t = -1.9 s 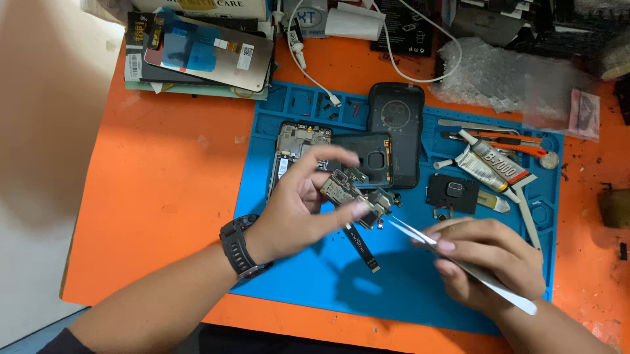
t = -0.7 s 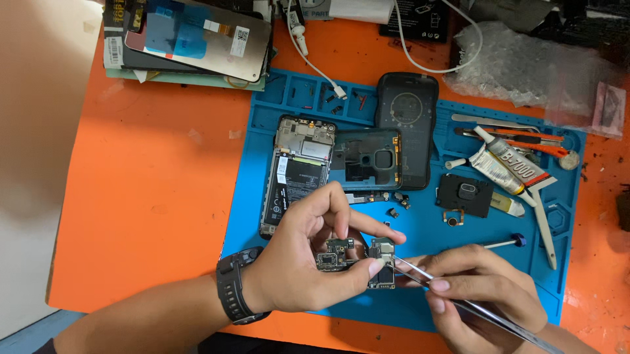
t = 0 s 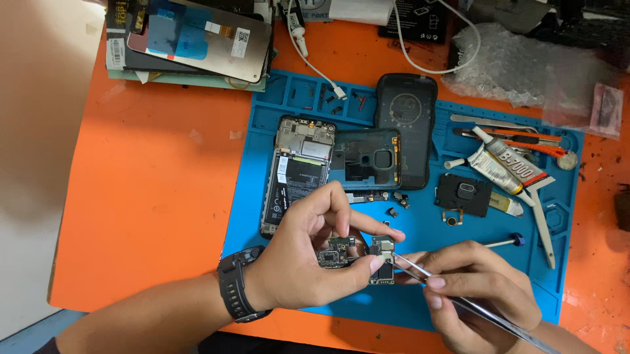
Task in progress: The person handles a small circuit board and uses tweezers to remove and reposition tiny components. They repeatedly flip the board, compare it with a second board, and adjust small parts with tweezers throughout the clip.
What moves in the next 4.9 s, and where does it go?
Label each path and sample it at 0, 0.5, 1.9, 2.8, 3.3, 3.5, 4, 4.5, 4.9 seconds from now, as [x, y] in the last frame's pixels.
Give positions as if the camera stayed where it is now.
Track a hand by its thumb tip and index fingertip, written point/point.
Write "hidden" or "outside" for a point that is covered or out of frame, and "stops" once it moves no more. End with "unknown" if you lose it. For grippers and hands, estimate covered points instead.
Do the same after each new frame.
small phone circuit board: [356, 259] [357, 254] [355, 247] stops
metal tweezers: [472, 306] [432, 300] [418, 292] [428, 300] [444, 302] [462, 297] [450, 299] [446, 299] [434, 300]
left hand: [381, 259]/[344, 234] [380, 253]/[347, 232] [377, 245]/[341, 225] [376, 240]/[338, 221] [375, 245]/[336, 228] stops
right hand: [429, 291]/[430, 283] [413, 308]/[412, 288] [405, 301]/[407, 268] [411, 297]/[406, 276] [427, 309]/[417, 289] [433, 279]/[440, 278] [411, 289]/[420, 281] [410, 291]/[413, 279] [412, 300]/[402, 284]

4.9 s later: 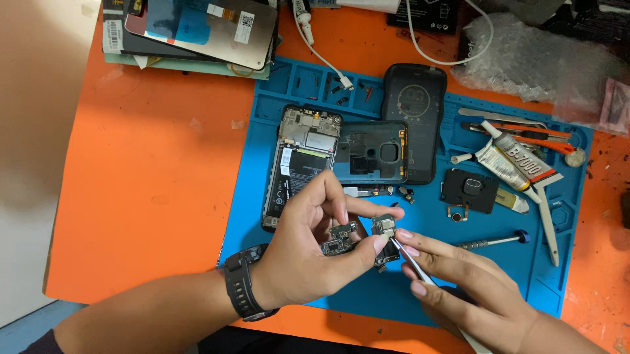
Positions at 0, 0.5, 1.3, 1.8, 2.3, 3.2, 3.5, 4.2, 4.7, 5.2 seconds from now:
small phone circuit board: [360, 241] [361, 236] [361, 238] [361, 239] [365, 237] [362, 203] [361, 195] [369, 215] [388, 227] [390, 212]
metal tweezers: [440, 297] [430, 294] [444, 296] [444, 296] [427, 294] [486, 263] [495, 268] [512, 280] [475, 241] [472, 234]
left hand: [383, 236]/[342, 220] [382, 233]/[346, 217] [384, 232]/[344, 219] [383, 236]/[345, 224] [385, 235]/[348, 220] [380, 208]/[350, 188] [376, 200]/[370, 182] [390, 228]/[389, 195] [399, 256]/[384, 198] [390, 228]/[378, 204]
right hand: [416, 296]/[408, 281] [413, 290]/[404, 244] [419, 286]/[416, 271] [419, 290]/[414, 263] [406, 289]/[403, 248] [432, 231]/[437, 220] [449, 245]/[430, 226] [494, 248]/[449, 248] [418, 228]/[409, 232] [419, 226]/[411, 223]

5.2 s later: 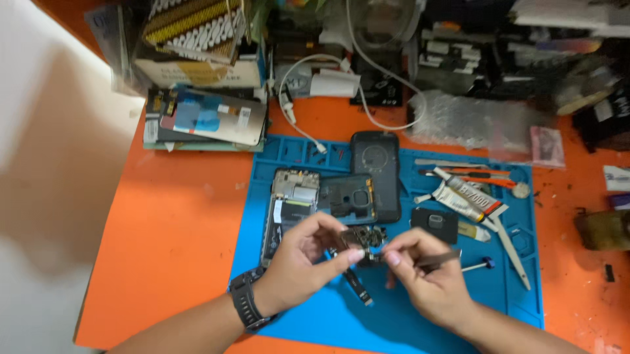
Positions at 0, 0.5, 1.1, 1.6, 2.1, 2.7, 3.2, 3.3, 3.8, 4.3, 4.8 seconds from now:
small phone circuit board: [360, 246] [365, 247] [362, 260] [359, 259] [360, 261] [372, 247] [369, 246] [366, 245] [368, 245] [365, 247] [361, 270]
metal tweezers: [431, 260] [416, 256] [423, 263] [421, 262] [422, 267] [438, 259] [435, 261] [433, 262] [435, 260] [430, 257] [418, 268]
left hand: [358, 257]/[348, 238] [357, 267]/[363, 257] [364, 280]/[359, 230] [363, 281]/[356, 236] [367, 286]/[365, 238] [361, 276]/[350, 223] [358, 269]/[351, 221] [357, 265]/[351, 219] [353, 264]/[349, 209] [356, 269]/[352, 218] [361, 302]/[354, 252]
right hand: [387, 256]/[383, 255] [380, 266]/[379, 268] [392, 264]/[386, 266] [390, 263]/[384, 266] [390, 264]/[388, 271] [402, 255]/[396, 261] [398, 256]/[394, 257] [398, 256]/[392, 256] [397, 257]/[394, 258] [397, 254]/[389, 253] [385, 267]/[381, 263]

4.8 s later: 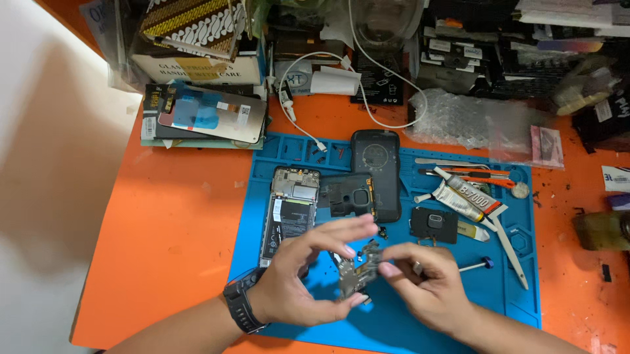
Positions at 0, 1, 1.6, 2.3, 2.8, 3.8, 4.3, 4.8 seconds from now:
small phone circuit board: [360, 269] [365, 255] [328, 225] [337, 217] [340, 220] [343, 236] [355, 250] [360, 254]
metal tweezers: [417, 267] [430, 258] [394, 226] [370, 269] stops
tiny camera module: [377, 228] [377, 228] [377, 228] [377, 228] [375, 232] [376, 246] [367, 250] [369, 252]
left hand: [361, 302]/[354, 252] [365, 279]/[361, 232] [340, 235]/[338, 214] [340, 235]/[332, 209] [343, 235]/[334, 209] [356, 247]/[353, 217] [367, 261]/[368, 240] [365, 259]/[368, 243]
right hand: [384, 266]/[380, 262] [394, 258]/[390, 263] [403, 233]/[401, 223] [391, 247]/[386, 236] [388, 237]/[382, 233] [387, 249]/[388, 245] [377, 254]/[381, 246] [378, 257]/[380, 240]

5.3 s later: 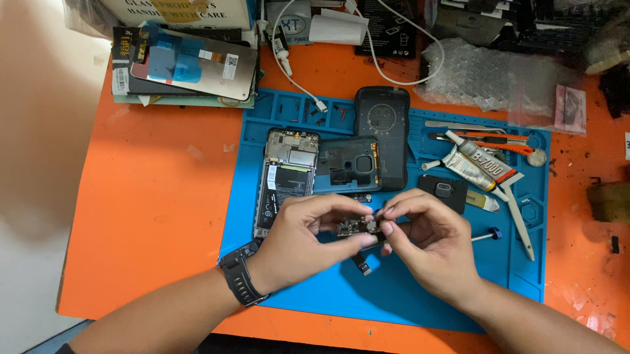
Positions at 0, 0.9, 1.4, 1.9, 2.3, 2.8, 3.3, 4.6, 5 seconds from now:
small phone circuit board: [358, 226] [360, 228] [367, 226] [367, 221] [369, 220] [350, 193] [346, 189] [349, 188] [356, 201]
tiny camera module: [372, 225] [374, 226] [374, 225] [376, 218] [376, 218] [353, 184] [349, 181] [347, 180] [363, 191]
left hand: [372, 241]/[372, 213] [371, 239]/[374, 218] [373, 240]/[372, 215] [369, 237]/[368, 207] [368, 234]/[371, 203] [344, 203]/[334, 176] [336, 193]/[333, 171] [341, 199]/[331, 176] [349, 216]/[341, 205]
right hand: [383, 228]/[384, 216] [384, 229]/[387, 217] [387, 226]/[402, 211] [383, 226]/[387, 217] [386, 226]/[386, 219] [399, 210]/[401, 205] [397, 215]/[386, 199] [389, 212]/[387, 200] [389, 240]/[391, 214]

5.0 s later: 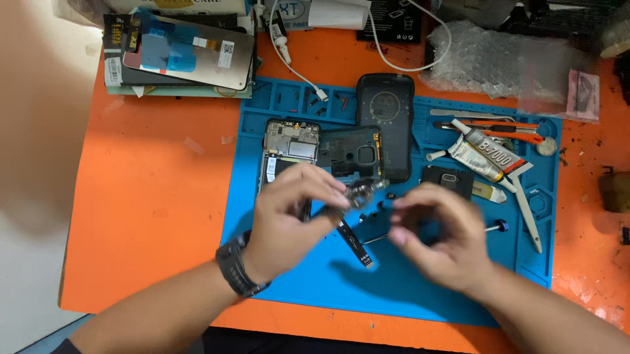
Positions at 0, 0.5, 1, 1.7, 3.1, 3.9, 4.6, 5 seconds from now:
small phone circuit board: [356, 194] [381, 203] [375, 208] [347, 179] [350, 187] [364, 200] [371, 202] [374, 208]
tiny camera module: [364, 183] [386, 197] [379, 203] hidden hidden hidden hidden hidden
tiny camera module: [391, 196] [391, 196] [391, 196] [391, 196] [404, 267] [384, 205] stops
left hand: [349, 209]/[342, 198] [369, 245]/[368, 205] [361, 221]/[362, 196] [343, 193]/[341, 177] [347, 202]/[339, 185] [360, 215]/[355, 191] [367, 226]/[365, 197] [368, 228]/[370, 201]
right hand: [391, 233]/[394, 207] [394, 221]/[393, 199] [398, 219]/[401, 195] [430, 195]/[426, 184] [405, 268]/[404, 275] [392, 217]/[392, 201] [380, 222]/[386, 209] [380, 218]/[388, 210]

